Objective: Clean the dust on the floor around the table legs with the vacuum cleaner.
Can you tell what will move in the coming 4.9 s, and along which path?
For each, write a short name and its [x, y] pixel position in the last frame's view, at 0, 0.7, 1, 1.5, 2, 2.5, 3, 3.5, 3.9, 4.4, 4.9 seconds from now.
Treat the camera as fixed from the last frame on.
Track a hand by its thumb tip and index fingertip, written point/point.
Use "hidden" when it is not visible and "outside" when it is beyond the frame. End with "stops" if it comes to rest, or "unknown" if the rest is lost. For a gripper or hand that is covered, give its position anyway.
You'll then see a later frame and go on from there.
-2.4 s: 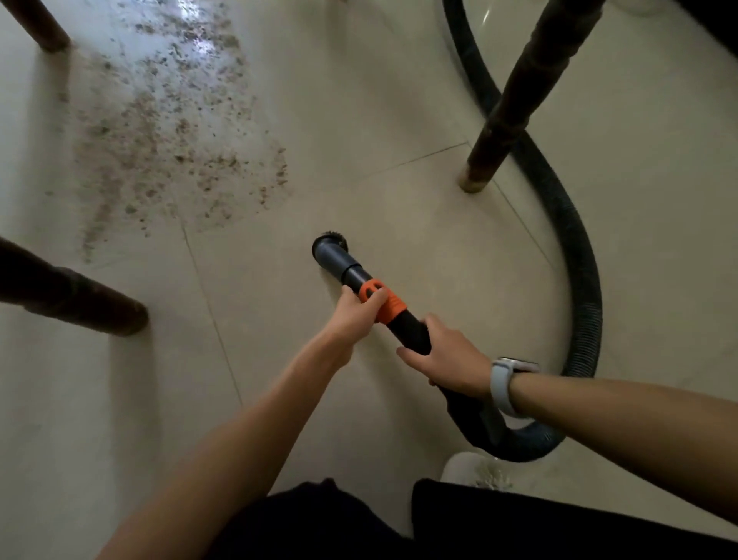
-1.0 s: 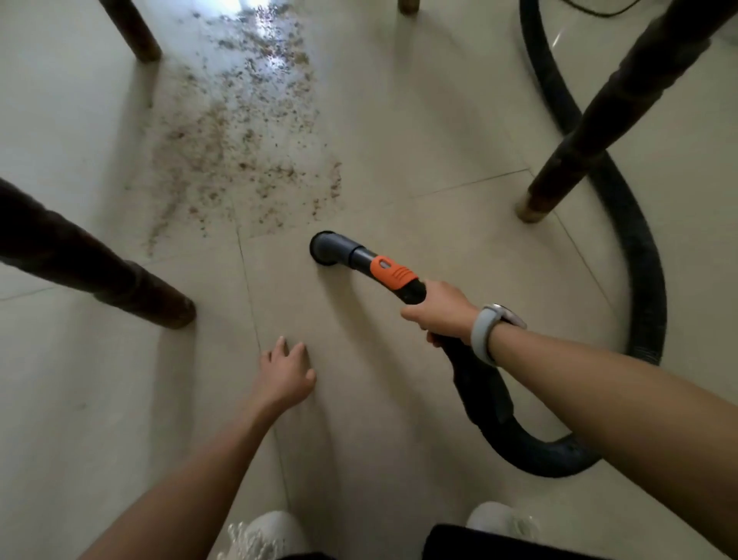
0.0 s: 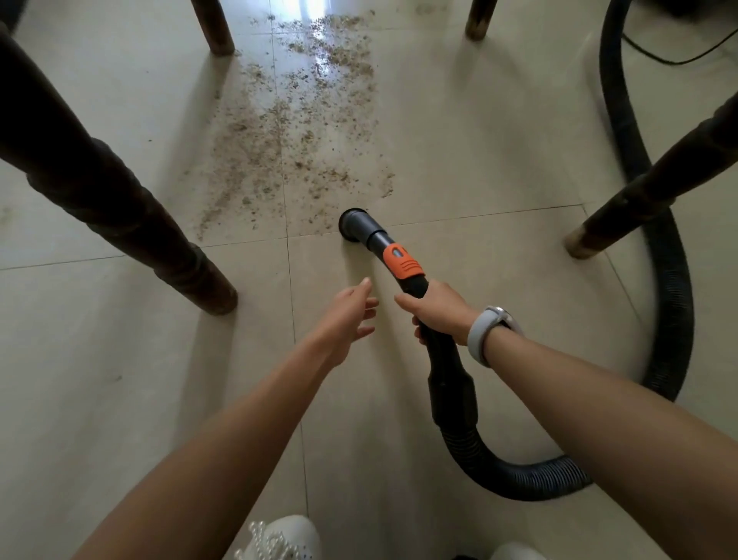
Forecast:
black vacuum hose with orange-trimmed handle and brush nozzle: [427, 309] [404, 319] [387, 309] [379, 300] [316, 290] [280, 284] [297, 279] [344, 282] [368, 283] [404, 281] [445, 285]
left hand: [368, 277]/[373, 286] [385, 259]/[383, 266] [370, 248]/[360, 250] [354, 239]/[345, 251] [274, 236]/[264, 254] [236, 232]/[236, 259] [257, 222]/[259, 249] [314, 224]/[309, 249] [340, 223]/[335, 247] [382, 223]/[379, 246] [433, 227]/[429, 251]
right hand: [396, 298]/[404, 303] [390, 347]/[410, 349] [370, 343]/[384, 339] [373, 360]/[393, 342] [322, 345]/[336, 323] [291, 326]/[295, 298] [304, 324]/[312, 300] [348, 330]/[360, 305] [370, 330]/[384, 306] [404, 327]/[420, 306] [436, 330]/[459, 319]

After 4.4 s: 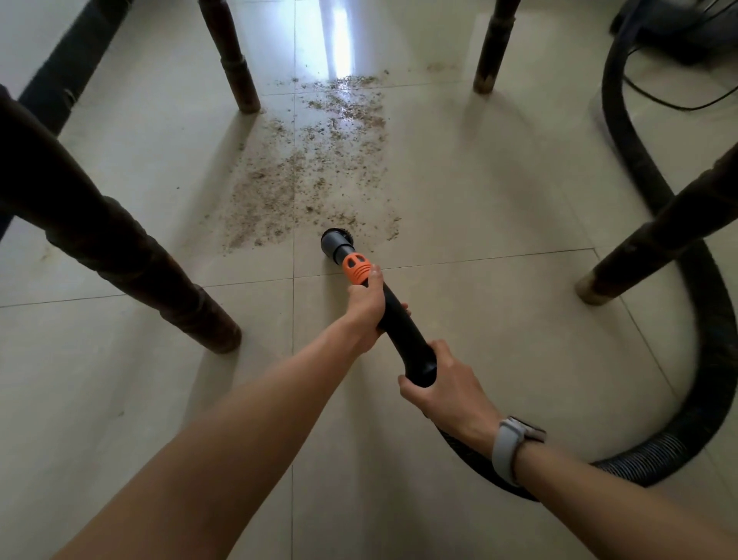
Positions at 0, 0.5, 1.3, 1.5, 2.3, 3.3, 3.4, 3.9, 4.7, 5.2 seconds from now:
black vacuum hose with orange-trimmed handle and brush nozzle: [400, 326] [441, 331] [408, 325] [441, 329] [455, 290] [408, 283] [413, 296] [396, 289] [387, 290] [371, 286]
left hand: [380, 267]/[379, 288] [430, 272]/[428, 295] [396, 272]/[387, 293] [435, 278]/[432, 300] [454, 247]/[453, 258] [404, 239]/[405, 252] [406, 249]/[408, 260] [387, 244]/[388, 257] [376, 248]/[376, 258] [358, 242]/[362, 256]
right hand: [396, 374]/[415, 353] [430, 379]/[454, 368] [392, 369]/[410, 363] [427, 377]/[446, 373] [431, 322]/[446, 320] [387, 317]/[401, 313] [392, 331]/[404, 325] [377, 322]/[392, 320] [368, 327]/[379, 323] [352, 320]/[366, 314]

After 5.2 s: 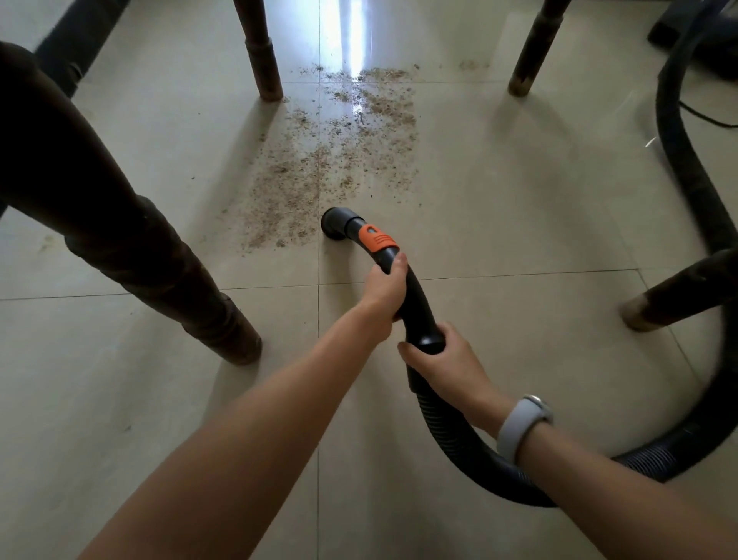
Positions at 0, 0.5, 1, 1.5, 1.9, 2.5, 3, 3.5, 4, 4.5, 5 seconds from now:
black vacuum hose with orange-trimmed handle and brush nozzle: [415, 305] [395, 302] [409, 328] [374, 303] [375, 317] [355, 311] [338, 292] [297, 273] [279, 284] [280, 274] [323, 269]
left hand: [401, 254]/[401, 268] [384, 252]/[381, 265] [393, 276]/[381, 286] [359, 252]/[357, 266] [355, 266]/[348, 279] [330, 260]/[327, 276] [313, 248]/[312, 268] [278, 236]/[280, 260] [261, 249]/[258, 271] [264, 244]/[251, 267] [305, 237]/[293, 258]
right hand: [396, 343]/[411, 337] [377, 339]/[391, 333] [394, 369]/[404, 362] [355, 342]/[367, 336] [357, 359]/[370, 352] [338, 351]/[351, 342] [328, 336]/[342, 321] [298, 325]/[313, 299] [292, 332]/[300, 305] [291, 320]/[302, 292] [333, 310]/[342, 286]

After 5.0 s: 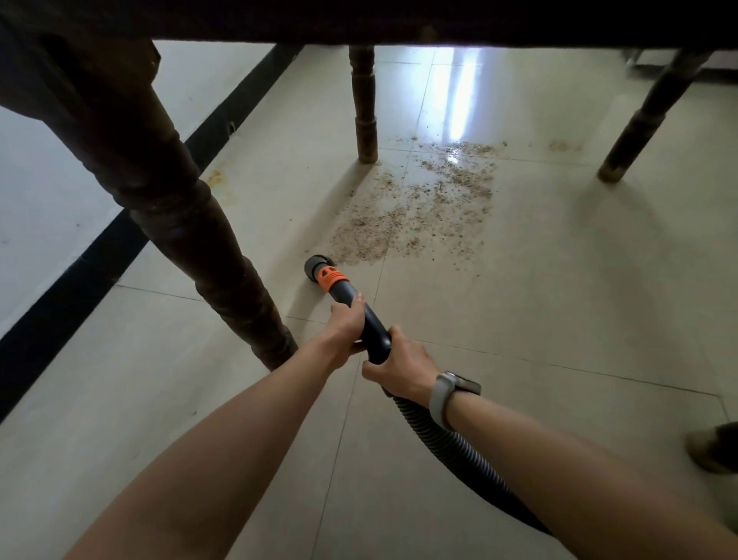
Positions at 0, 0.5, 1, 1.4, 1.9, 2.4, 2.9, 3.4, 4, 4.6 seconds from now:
black vacuum hose with orange-trimmed handle and brush nozzle: [368, 324] [392, 325] [420, 326] [461, 338] [504, 369] [502, 359] [440, 420] [422, 428] [472, 377] [522, 325]
left hand: [360, 294]/[348, 307] [383, 298]/[368, 306] [413, 297]/[401, 304] [459, 307]/[446, 309] [518, 342]/[498, 336] [513, 335]/[499, 328] [443, 354]/[427, 367] [418, 362]/[400, 374] [479, 345]/[463, 347] [477, 319]/[475, 326]
right hand: [366, 363]/[379, 344] [386, 364]/[400, 350] [410, 364]/[425, 352] [445, 374]/[462, 365] [473, 400]/[491, 402] [472, 390]/[488, 388] [412, 470]/[431, 457] [398, 487]/[405, 473] [448, 421]/[454, 411] [494, 349]/[506, 354]

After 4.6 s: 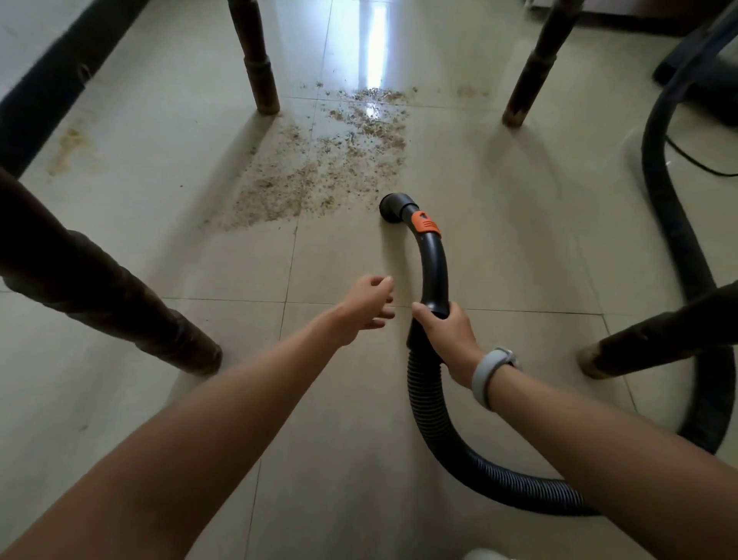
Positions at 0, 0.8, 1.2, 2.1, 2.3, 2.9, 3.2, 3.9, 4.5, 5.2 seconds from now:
black vacuum hose with orange-trimmed handle and brush nozzle: [435, 275] [425, 258] [418, 261] [338, 275] [338, 282] [346, 279] [351, 273] [353, 282] [372, 276] [427, 349]
left hand: [391, 275]/[391, 282] [413, 334]/[410, 340] [413, 341]/[404, 341] [355, 356]/[356, 356] [365, 368]/[359, 362] [382, 367]/[380, 363] [381, 358]/[382, 357] [403, 373]/[403, 370] [402, 375]/[402, 372] [324, 383]/[309, 350]
right hand: [410, 303]/[423, 306] [402, 279]/[408, 288] [397, 284]/[405, 290] [322, 308]/[334, 305] [325, 319]/[338, 315] [337, 314]/[347, 312] [339, 307]/[348, 310] [347, 321]/[356, 320] [358, 309]/[367, 315] [410, 369]/[421, 355]

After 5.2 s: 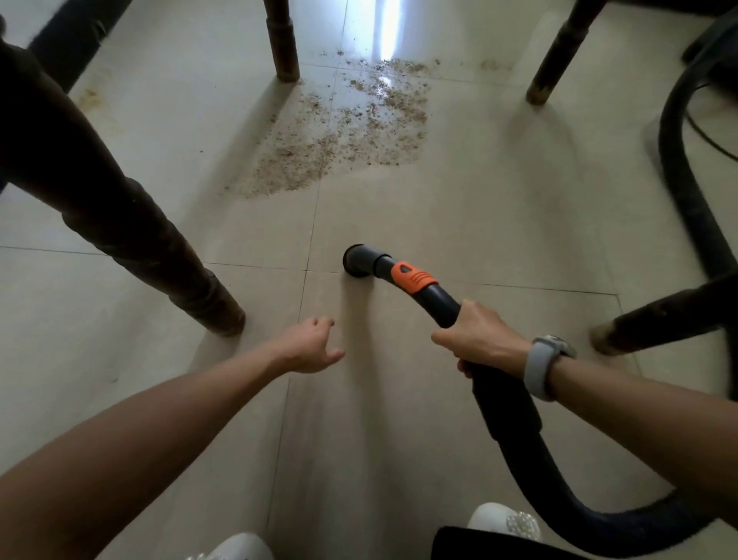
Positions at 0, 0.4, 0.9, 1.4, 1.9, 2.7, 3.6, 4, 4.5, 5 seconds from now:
black vacuum hose with orange-trimmed handle and brush nozzle: [452, 316] [432, 305] [354, 277] [314, 295] [265, 250] [272, 247] [312, 248] [329, 245] [340, 248] [350, 243]
left hand: [348, 347]/[332, 316] [329, 326]/[311, 298] [294, 262]/[301, 277] [285, 243]/[282, 249] [237, 207]/[237, 220] [253, 209]/[240, 221] [303, 212]/[294, 232] [322, 210]/[317, 229] [341, 219]/[331, 227] [349, 212]/[346, 222]
right hand: [435, 334]/[445, 322] [419, 325]/[426, 312] [339, 293]/[351, 280] [319, 356]/[334, 335] [271, 309]/[291, 275] [279, 303]/[304, 279] [317, 302]/[340, 281] [332, 298]/[357, 280] [333, 301]/[353, 290] [340, 293]/[362, 283]

